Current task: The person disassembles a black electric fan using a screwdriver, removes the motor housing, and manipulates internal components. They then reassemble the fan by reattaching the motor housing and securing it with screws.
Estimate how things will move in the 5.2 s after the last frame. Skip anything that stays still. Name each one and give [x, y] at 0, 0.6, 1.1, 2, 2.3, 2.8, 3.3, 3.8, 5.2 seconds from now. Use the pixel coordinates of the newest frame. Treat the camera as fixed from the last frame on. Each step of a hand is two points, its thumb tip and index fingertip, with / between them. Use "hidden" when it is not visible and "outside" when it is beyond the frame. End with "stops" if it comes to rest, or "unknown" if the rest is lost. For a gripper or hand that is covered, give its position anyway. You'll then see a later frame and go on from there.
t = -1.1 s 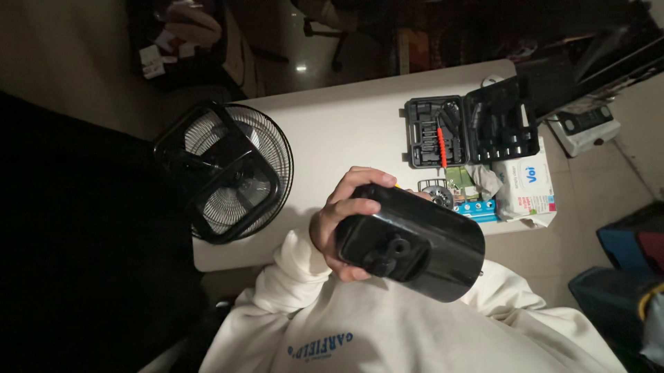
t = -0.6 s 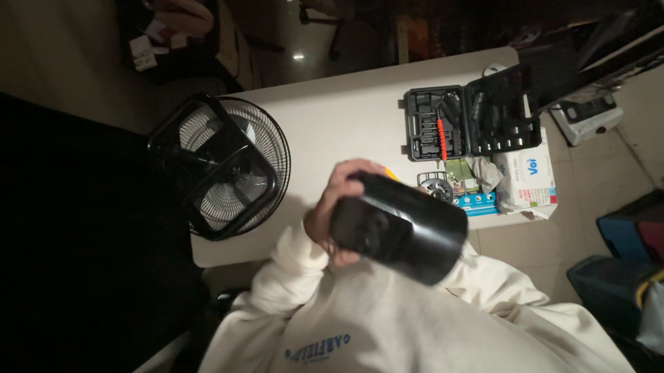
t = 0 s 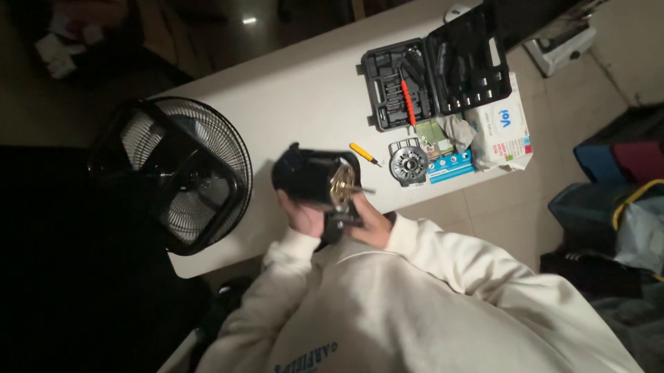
black fan motor housing: [316, 183] [339, 207] [347, 225] [366, 260] [365, 260] [367, 259] [367, 259] [366, 257] [369, 253]
red-handled screwdriver: [408, 102] [408, 102] [407, 103] [513, 269] [485, 286] [422, 262] [438, 259] [429, 261] [434, 257]
left hand: [277, 194]/[303, 167] [292, 196]/[338, 182] [300, 187]/[355, 180] [335, 245]/[380, 195] [339, 243]/[378, 195] [340, 243]/[379, 195] [340, 240]/[381, 195] [342, 238]/[380, 195] [346, 232]/[382, 193]
right hand: [347, 229]/[340, 193] [411, 122]/[428, 107] [410, 115]/[407, 112] [606, 255]/[556, 203] [553, 267]/[516, 213] [420, 261]/[432, 228] [434, 233]/[401, 244] [391, 256]/[410, 240] [407, 263]/[405, 227]

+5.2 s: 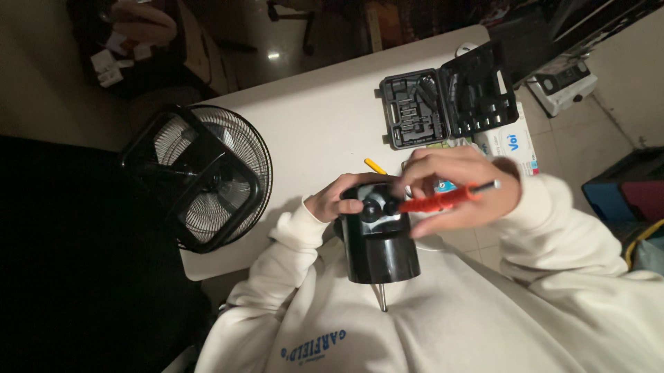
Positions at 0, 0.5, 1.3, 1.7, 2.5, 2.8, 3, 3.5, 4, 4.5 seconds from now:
red-handled screwdriver: [442, 200] [441, 204] [443, 218] [449, 213] [446, 213] [434, 209] [442, 207] [428, 216] [443, 223] [426, 209]
left hand: [359, 208]/[394, 181] [358, 210]/[392, 182] [364, 206]/[397, 190] [362, 209]/[396, 193] [363, 206]/[396, 185] [362, 208]/[395, 190] [360, 203]/[393, 195] [361, 207]/[386, 202] [362, 207]/[389, 202] [366, 208]/[392, 204]
right hand: [416, 230]/[415, 195] [427, 216]/[409, 197] [417, 230]/[412, 207] [427, 231]/[415, 209] [435, 222]/[416, 202] [423, 225]/[414, 204] [418, 226]/[411, 209] [428, 222]/[398, 207] [439, 243]/[405, 212] [421, 232]/[411, 211]

